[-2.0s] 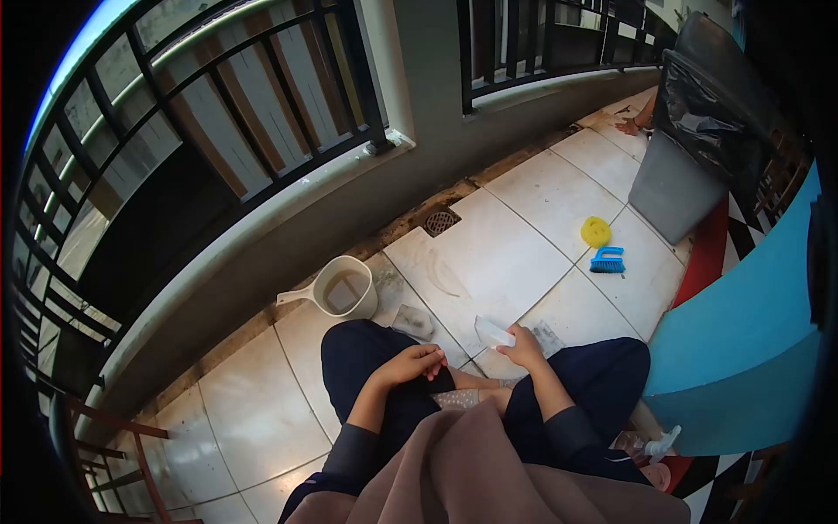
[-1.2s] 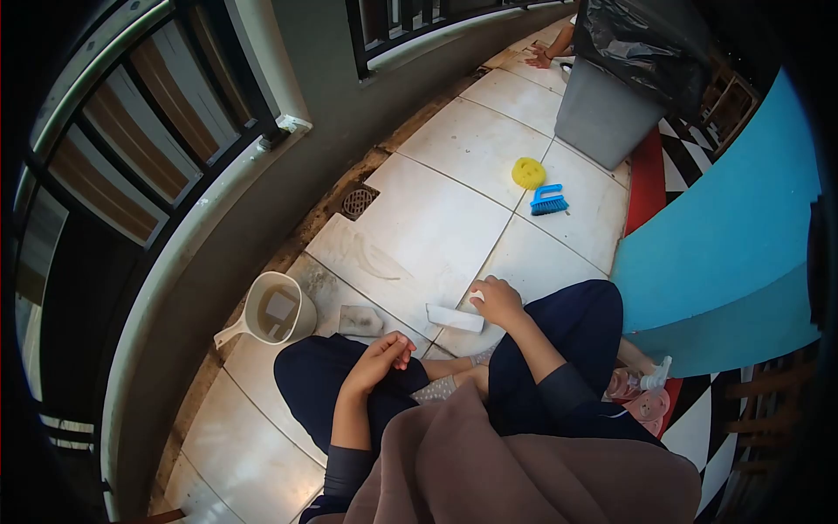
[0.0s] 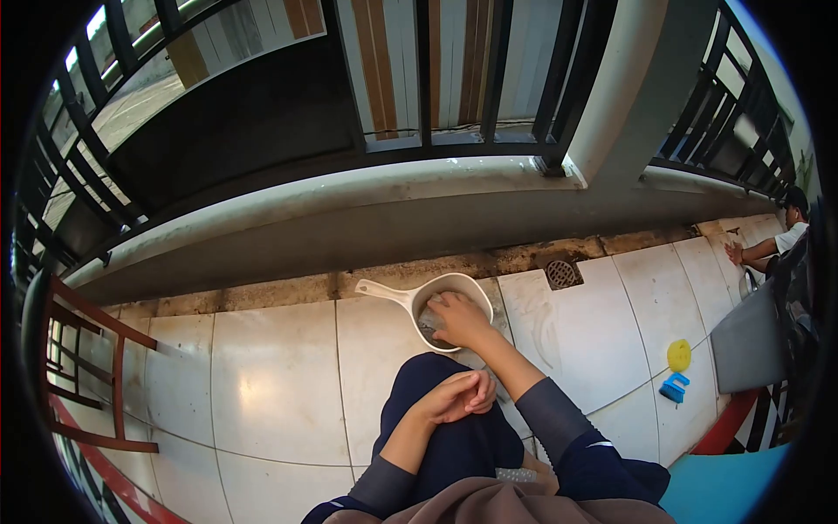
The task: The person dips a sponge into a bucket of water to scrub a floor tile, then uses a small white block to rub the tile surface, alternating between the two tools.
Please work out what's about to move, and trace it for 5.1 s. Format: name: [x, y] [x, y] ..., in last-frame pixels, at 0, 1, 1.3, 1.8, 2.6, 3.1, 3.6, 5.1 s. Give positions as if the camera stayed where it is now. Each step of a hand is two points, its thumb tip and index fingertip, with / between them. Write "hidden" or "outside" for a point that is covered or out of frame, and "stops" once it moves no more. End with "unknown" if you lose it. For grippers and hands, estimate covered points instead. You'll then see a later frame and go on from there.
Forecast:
thin stained white sponge: [431, 318] [449, 284] [444, 288] [441, 313] [442, 284] [447, 276] hidden [557, 403]
right hand: [440, 330]/[434, 301] [436, 277]/[439, 290] [431, 291]/[440, 291] [437, 316]/[435, 316] [426, 279]/[432, 289] [432, 261]/[442, 292] [422, 283]/[433, 301] [548, 418]/[559, 399]

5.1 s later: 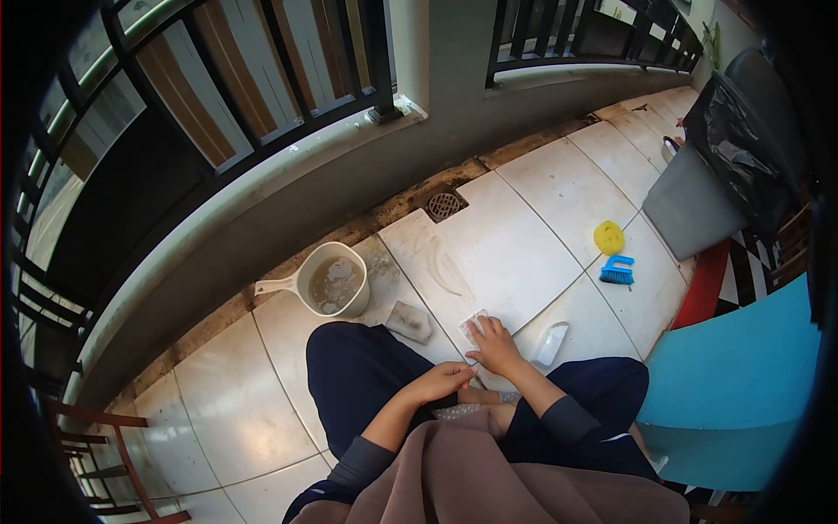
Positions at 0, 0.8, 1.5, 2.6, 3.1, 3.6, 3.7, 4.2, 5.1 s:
thin stained white sponge: [477, 327] [449, 272] [421, 224] [409, 231] [423, 258] [441, 293] [424, 273] [386, 227] [426, 287]
left hand: [477, 368]/[465, 387] [470, 335]/[468, 356] [458, 323]/[460, 342] [464, 327]/[466, 346] [455, 324]/[457, 341] [458, 333]/[459, 349] [458, 329]/[460, 347] [456, 325]/[459, 344] [450, 325]/[454, 342]
right hand: [473, 345]/[475, 322] [438, 305]/[443, 269] [409, 252]/[416, 221] [406, 260]/[408, 234] [425, 296]/[423, 266] [445, 328]/[439, 297] [427, 308]/[423, 279] [381, 255]/[384, 229] [432, 319]/[424, 292]

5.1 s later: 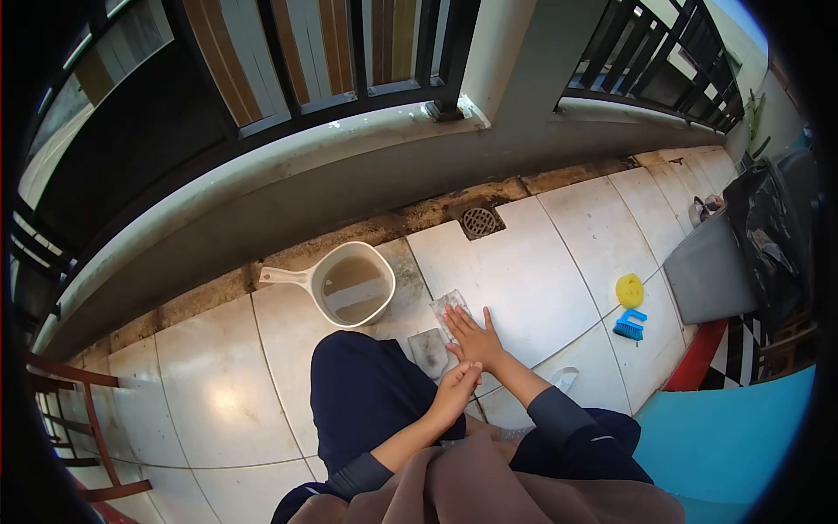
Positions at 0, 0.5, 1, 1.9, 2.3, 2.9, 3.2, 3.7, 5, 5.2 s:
thin stained white sponge: [450, 309] [416, 236] [449, 304] [428, 235] [434, 253] [469, 329] [450, 258] [453, 245] [478, 253] [489, 324]
left hand: [478, 364]/[478, 381] [478, 362]/[478, 381] [470, 358]/[472, 375] [480, 363]/[480, 383] [470, 359]/[472, 376] [477, 363]/[478, 380] [480, 363]/[479, 383] [484, 361]/[483, 380] [503, 381]/[494, 399] [511, 398]/[501, 414]
right hand: [450, 344]/[447, 314] [406, 257]/[412, 232] [446, 342]/[446, 310] [418, 258]/[423, 234] [424, 286]/[431, 256] [461, 364]/[465, 334] [438, 286]/[446, 260] [440, 273]/[449, 247] [458, 279]/[473, 254] [470, 359]/[484, 327]

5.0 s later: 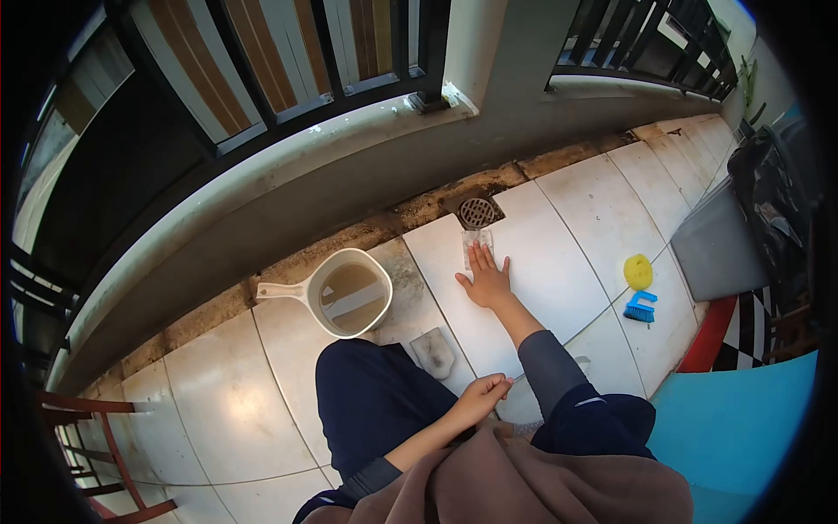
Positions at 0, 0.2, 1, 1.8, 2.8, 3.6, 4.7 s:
thin stained white sponge: [478, 246] [494, 320] hidden [506, 364] [488, 358] [485, 359] [512, 314]
left hand: [511, 381]/[503, 399] [520, 398]/[511, 414] [524, 403]/[512, 418] [530, 418]/[512, 432] [517, 441]/[501, 449] stops
right hand: [459, 276]/[473, 248] [477, 358]/[490, 323] unknown

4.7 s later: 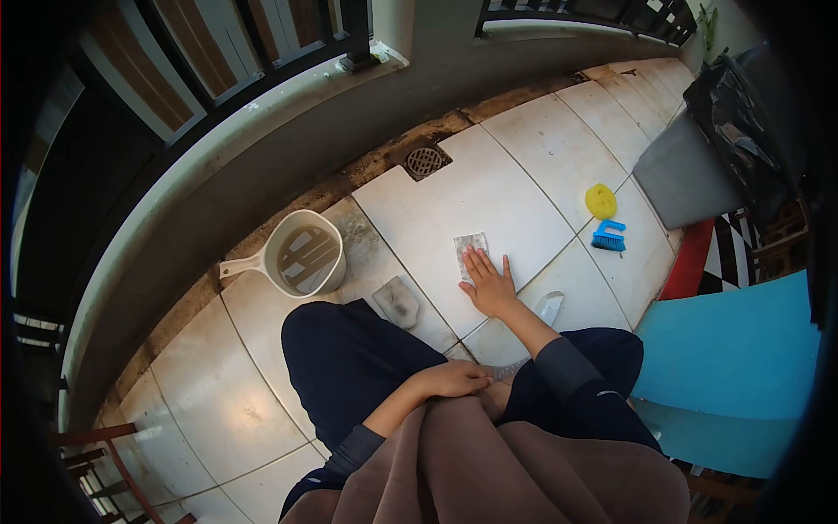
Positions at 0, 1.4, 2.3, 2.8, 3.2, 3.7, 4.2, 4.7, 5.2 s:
thin stained white sponge: [471, 253] hidden [421, 262] [385, 199] [377, 190] [417, 247] [374, 180] [402, 226] [400, 232]
left hand: [491, 380]/[477, 391] [493, 384]/[484, 390] [492, 382]/[482, 389] [495, 380]/[484, 387] [489, 368]/[481, 378] [453, 308]/[454, 331] [458, 303]/[461, 325] [453, 302]/[457, 324] [462, 306]/[464, 329]

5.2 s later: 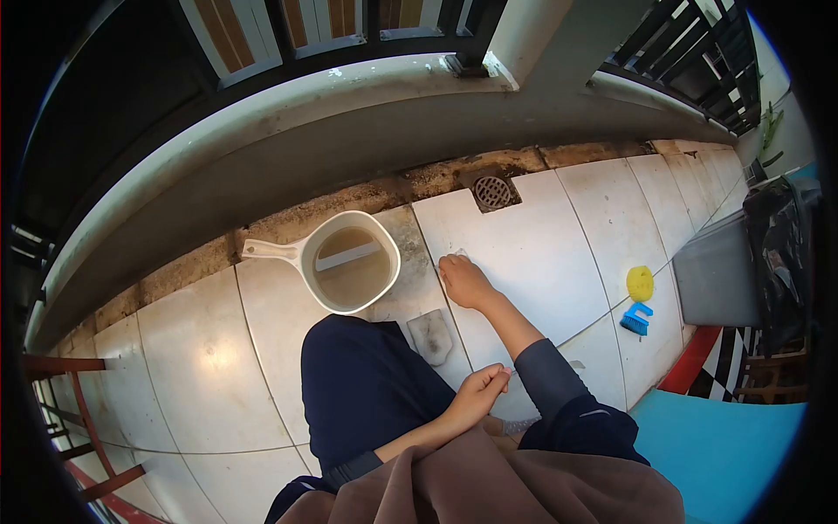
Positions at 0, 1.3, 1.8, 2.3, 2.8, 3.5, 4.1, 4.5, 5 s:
thin stained white sponge: [454, 263] [453, 272] [419, 199] [459, 274] [465, 262] [467, 229] [472, 281] [459, 195] [460, 223]
right hand: [445, 274]/[444, 271] [446, 284]/[444, 280] [414, 207]/[414, 202] [449, 288]/[449, 284] [456, 273]/[456, 270] [460, 238]/[460, 234] [464, 291]/[463, 288] [452, 204]/[452, 200] [453, 235]/[452, 229]

